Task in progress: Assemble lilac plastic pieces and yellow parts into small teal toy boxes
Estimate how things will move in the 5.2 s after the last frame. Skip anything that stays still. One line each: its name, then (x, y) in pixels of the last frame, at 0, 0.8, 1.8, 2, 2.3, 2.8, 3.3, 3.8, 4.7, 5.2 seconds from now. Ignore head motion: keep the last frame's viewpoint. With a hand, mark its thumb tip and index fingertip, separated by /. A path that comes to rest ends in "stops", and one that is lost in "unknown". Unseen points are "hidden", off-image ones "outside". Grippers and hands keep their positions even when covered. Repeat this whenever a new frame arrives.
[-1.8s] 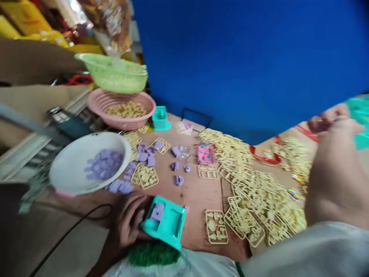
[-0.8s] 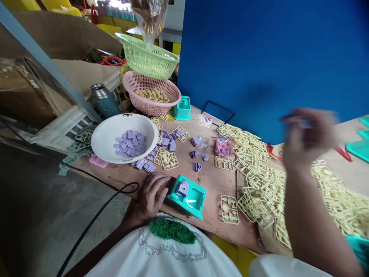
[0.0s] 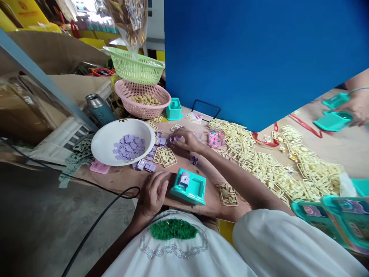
teal toy box: (189, 187) (189, 187) (187, 183) (186, 182) stops
lilac plastic block piece: (184, 179) (184, 179) (179, 178) (179, 177) stops
left hand: (164, 181)/(169, 174) (165, 182)/(168, 173) (185, 190)/(175, 163) (184, 188)/(173, 162) (181, 187)/(171, 161) (181, 188)/(171, 162) (181, 188)/(172, 163) (186, 190)/(175, 162) (184, 189)/(172, 162) (182, 189)/(171, 163)
right hand: (173, 141)/(171, 138) (181, 146)/(177, 136) (206, 186)/(200, 180) (203, 185)/(197, 177) (203, 184)/(195, 177) (229, 161)/(224, 157) (257, 150)/(265, 144) (284, 148)/(276, 153) (233, 144)/(229, 135) (232, 139)/(234, 136)

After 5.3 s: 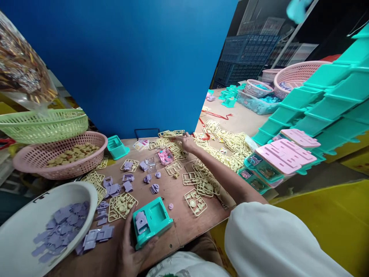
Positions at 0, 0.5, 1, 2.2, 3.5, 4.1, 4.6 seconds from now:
teal toy box: (152, 222) (153, 222) (153, 221) (151, 219) (153, 219) (152, 220) (151, 230)
pale yellow parts frame: (172, 134) (180, 133) (182, 132) hidden hidden hidden hidden
left hand: (151, 231)/(132, 208) (151, 235)/(134, 210) (152, 233)/(134, 208) (153, 231)/(135, 205) (157, 236)/(138, 205) (158, 237)/(138, 206) (151, 249)/(140, 205)
right hand: (179, 142)/(175, 140) (177, 141)/(173, 140) (179, 144)/(179, 140) (190, 160)/(185, 160) (141, 231)/(129, 227) (145, 228)/(130, 226) (143, 229)/(125, 230)

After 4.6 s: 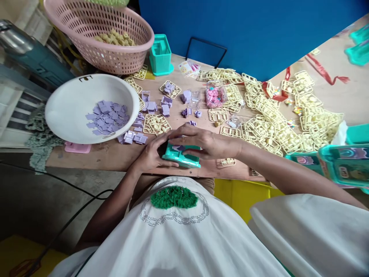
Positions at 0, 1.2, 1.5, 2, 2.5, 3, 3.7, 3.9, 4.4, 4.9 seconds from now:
lilac plastic block piece: (177, 148) (186, 145) (178, 146) (178, 147) (177, 148) (177, 151) (178, 150) (178, 150) hidden hidden
left hand: (178, 168)/(176, 132) (184, 165)/(173, 132) (185, 167)/(175, 134) (184, 166)/(175, 134) (185, 166)/(176, 135) (181, 169)/(179, 136) (180, 171)/(179, 140) stops
right hand: (183, 152)/(166, 146) (189, 148)/(182, 138) (181, 151)/(172, 144) (178, 152)/(171, 148) (176, 150)/(172, 148) (183, 153)/(170, 150) (180, 152)/(172, 156) (180, 151)/(175, 157) (175, 151)/(180, 160) unknown

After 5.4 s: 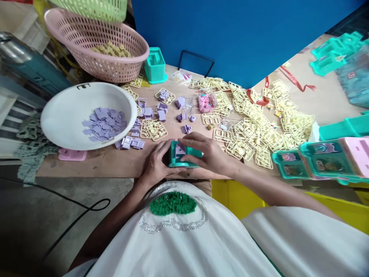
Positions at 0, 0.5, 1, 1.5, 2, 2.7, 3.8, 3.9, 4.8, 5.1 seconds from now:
teal toy box: (186, 154) (185, 155) (185, 155) (186, 154) (185, 157) (191, 160) (185, 160) (183, 160) (188, 166) (188, 165)
lilac plastic block piece: (180, 149) (181, 149) (182, 151) (183, 150) (183, 153) (180, 154) (180, 158) (176, 155) (180, 167) (180, 165)
left hand: (185, 169)/(175, 140) (185, 171)/(175, 141) (184, 168)/(174, 141) (186, 168)/(175, 142) (184, 170)/(173, 140) (178, 159)/(186, 149) (169, 158)/(168, 144) (168, 156)/(167, 145) (178, 167)/(171, 152) (176, 164)/(170, 150)
right hand: (182, 160)/(175, 142) (185, 158)/(177, 138) (184, 159)/(177, 146) (185, 155)/(180, 139) (186, 159)/(179, 147) (186, 158)/(181, 145) (185, 163)/(175, 152) (190, 159)/(185, 145) (183, 170)/(197, 139) (184, 167)/(192, 141)

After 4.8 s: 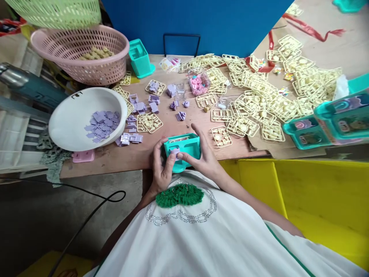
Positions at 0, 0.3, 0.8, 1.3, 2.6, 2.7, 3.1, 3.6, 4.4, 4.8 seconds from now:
teal toy box: (183, 151) (183, 150) (182, 143) stops
lilac plastic block piece: (175, 153) (175, 151) (174, 139) (174, 139) (187, 119) (183, 127) (183, 126) (174, 138) (171, 139) (170, 135)
left hand: (172, 153)/(166, 140) (169, 150)/(165, 139) (171, 147)/(166, 133) (184, 156)/(167, 130) (177, 144)/(173, 134) (177, 143)/(175, 136) (176, 145)/(175, 138) unknown
right hand: (176, 154)/(190, 123) (177, 151)/(185, 126) (176, 147)/(172, 129) (172, 144)/(172, 136) (180, 125)/(182, 117) (178, 130)/(180, 120) (180, 131)/(178, 118) (173, 143)/(173, 130) (171, 148)/(162, 138) (174, 146)/(165, 145)

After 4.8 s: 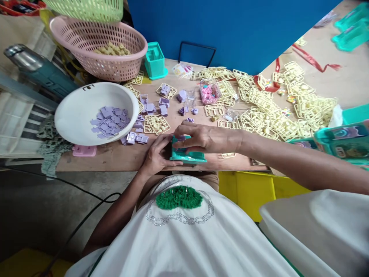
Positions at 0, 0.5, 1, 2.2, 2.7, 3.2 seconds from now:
right hand: (183, 152)/(174, 150) (180, 149)/(179, 158) (179, 149)/(183, 160) (188, 151)/(176, 138) (183, 151)/(175, 140) (185, 153)/(184, 133)

